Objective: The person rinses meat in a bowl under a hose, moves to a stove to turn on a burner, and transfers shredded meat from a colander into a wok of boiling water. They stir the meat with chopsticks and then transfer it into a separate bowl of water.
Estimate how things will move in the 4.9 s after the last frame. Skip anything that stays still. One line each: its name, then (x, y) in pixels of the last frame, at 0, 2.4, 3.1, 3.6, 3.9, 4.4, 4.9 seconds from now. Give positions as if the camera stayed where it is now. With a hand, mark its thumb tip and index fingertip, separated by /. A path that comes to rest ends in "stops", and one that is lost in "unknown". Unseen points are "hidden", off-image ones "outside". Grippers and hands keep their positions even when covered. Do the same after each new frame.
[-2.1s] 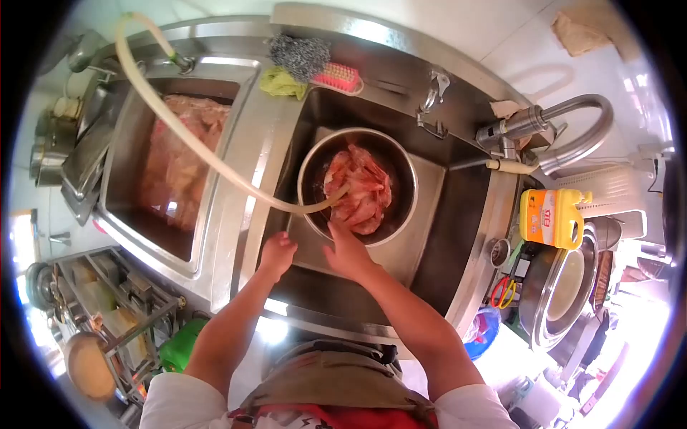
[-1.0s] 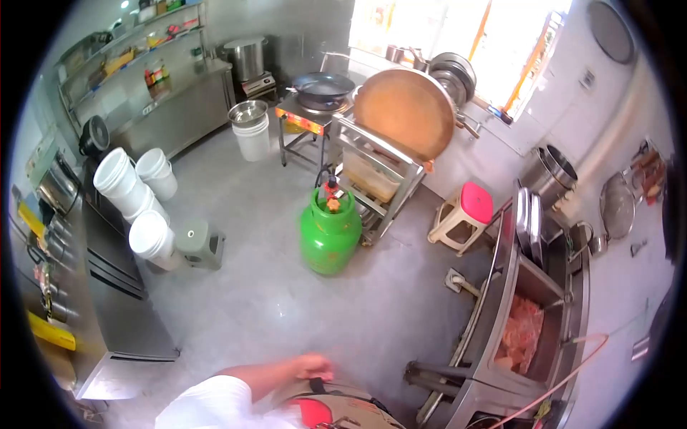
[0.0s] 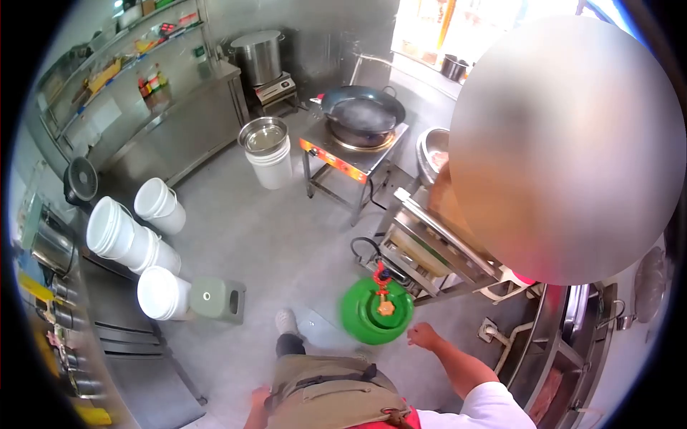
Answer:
left hand: (271, 392)/(266, 388) (510, 412)/(508, 414) outside/(488, 427) (485, 425)/(488, 420) outside (474, 424)/(474, 421) outside
right hand: (407, 335)/(409, 334) outside outside outside outside outside outside

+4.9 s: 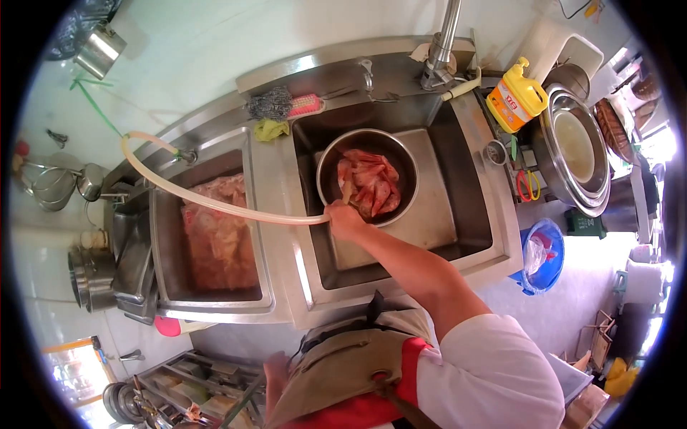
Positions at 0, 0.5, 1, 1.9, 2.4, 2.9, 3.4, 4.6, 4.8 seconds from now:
cream rubber hose with red stripe: (199, 199) (200, 201) (203, 186) (241, 165) (237, 176) (243, 175) (244, 177) (203, 205) (210, 197)
right hand: (334, 218)/(329, 215) (330, 228)/(325, 225) (338, 200)/(333, 197) (366, 203)/(371, 197) (359, 222)/(364, 216) (366, 224)/(367, 219) (369, 222)/(371, 216) (345, 219)/(344, 211) (352, 222)/(353, 214)

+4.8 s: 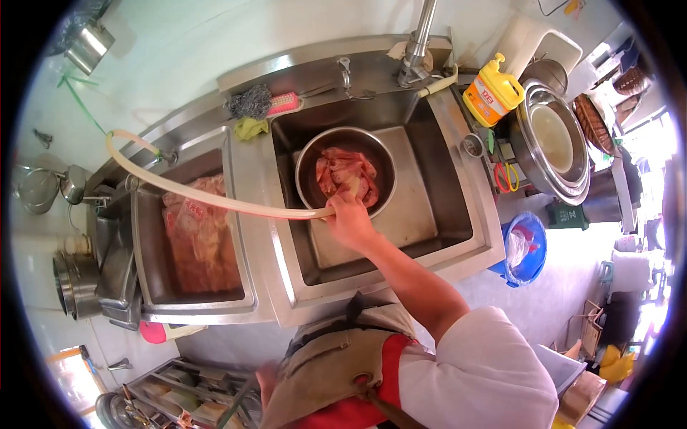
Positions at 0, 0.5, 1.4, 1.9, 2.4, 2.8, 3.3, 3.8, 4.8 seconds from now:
cream rubber hose with red stripe: (191, 193) (199, 198) (187, 212) (168, 226) (165, 227) (168, 217) (197, 198) (193, 209) (184, 211)
right hand: (331, 215)/(332, 207) (329, 231)/(330, 225) (320, 239)/(320, 235) (300, 240)/(299, 233) (295, 239)/(295, 235) (301, 222)/(301, 216) (328, 216)/(329, 208) (320, 237)/(322, 231) (313, 229)/(317, 219)

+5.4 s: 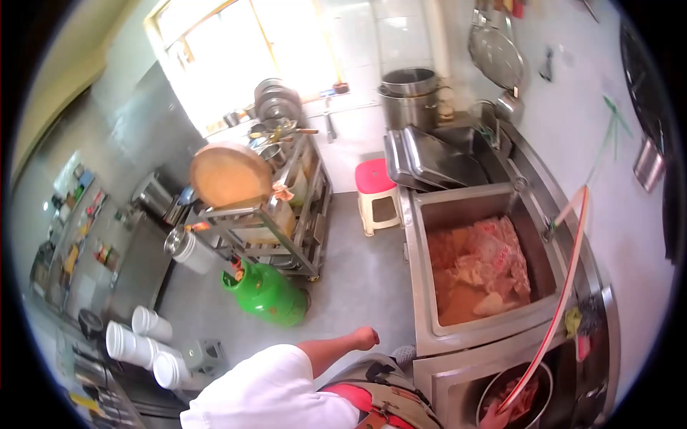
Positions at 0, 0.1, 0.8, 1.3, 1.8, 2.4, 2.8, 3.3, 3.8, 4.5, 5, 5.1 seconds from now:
cream rubber hose with red stripe: (564, 298) (564, 281) (541, 302) (543, 311) (538, 305) (540, 302) (543, 306) (540, 304) (541, 304) (544, 293) (544, 302) (545, 306)
left hand: (371, 343)/(376, 344) (362, 347)/(365, 348) (340, 351)/(345, 352) (367, 342)/(370, 344) (371, 336)/(375, 339) (368, 339)/(373, 339) (368, 340)/(376, 343) (364, 338)/(368, 339) (365, 337)/(370, 340) (367, 339)/(370, 340) (372, 341)/(379, 342) (372, 340)/(379, 341)
right hand: (495, 403)/(517, 396) (496, 400)/(510, 396) (499, 397)/(504, 398) (492, 409)/(498, 411) (501, 407)/(509, 407) (498, 406)/(506, 404) (492, 409)/(500, 409) (490, 409)/(497, 407) (490, 408)/(497, 408) (508, 400)/(511, 400) (498, 405)/(502, 407) (502, 407)/(505, 408)

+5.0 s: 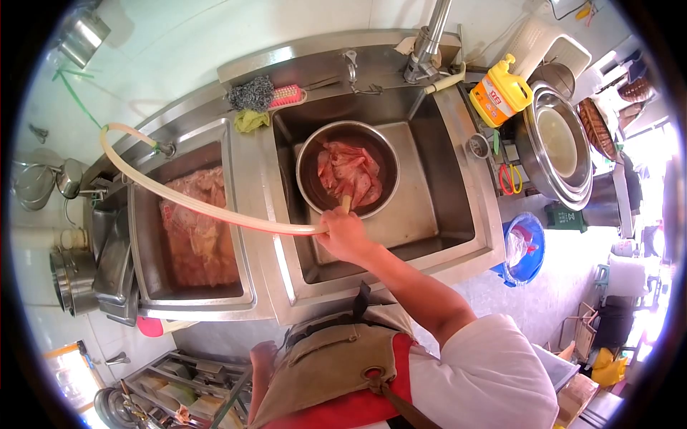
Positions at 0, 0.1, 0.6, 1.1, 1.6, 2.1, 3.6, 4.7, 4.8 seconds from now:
cream rubber hose with red stripe: (188, 202) (192, 200) (175, 205) (196, 188) (207, 179) (168, 199) (165, 223) (178, 208) (178, 208)
right hand: (322, 232)/(327, 224) (326, 226)/(330, 219) (317, 211)/(320, 202) (331, 204)/(336, 195) (337, 211)/(345, 201) (325, 229)/(331, 222) (306, 236)/(307, 227) (319, 236)/(320, 226) (320, 236)/(321, 225)

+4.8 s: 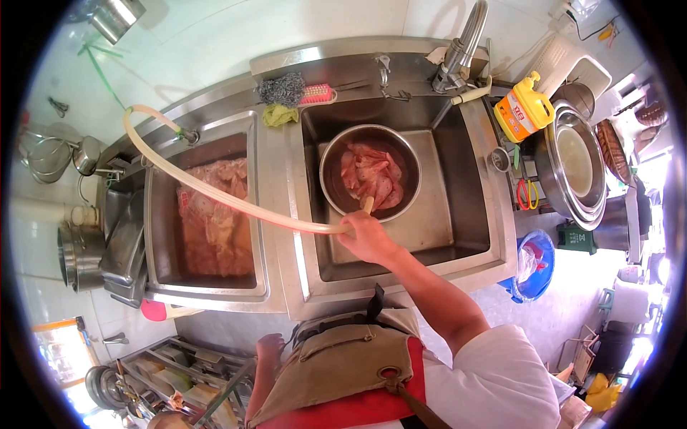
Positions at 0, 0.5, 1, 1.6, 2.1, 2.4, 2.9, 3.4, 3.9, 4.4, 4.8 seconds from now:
cream rubber hose with red stripe: (209, 192) (180, 179) (186, 159) (198, 130) (199, 126) (191, 130) (184, 174) (136, 283) (136, 283) hidden hidden
left hand: (284, 343)/(285, 338) (260, 337)/(266, 338) (193, 227)/(193, 223) (164, 130)/(168, 134) (174, 125)/(177, 126) (169, 126)/(173, 126) (174, 197)/(175, 193) (309, 406)/(323, 403) outside outside outside
right hand: (343, 234)/(345, 224) (340, 237)/(345, 227) (334, 232)/(337, 222) (342, 230)/(340, 216) (342, 228)/(341, 216) (346, 230)/(345, 216) (325, 252)/(328, 248) (299, 354)/(296, 346) (352, 413)/(348, 403) outside outside

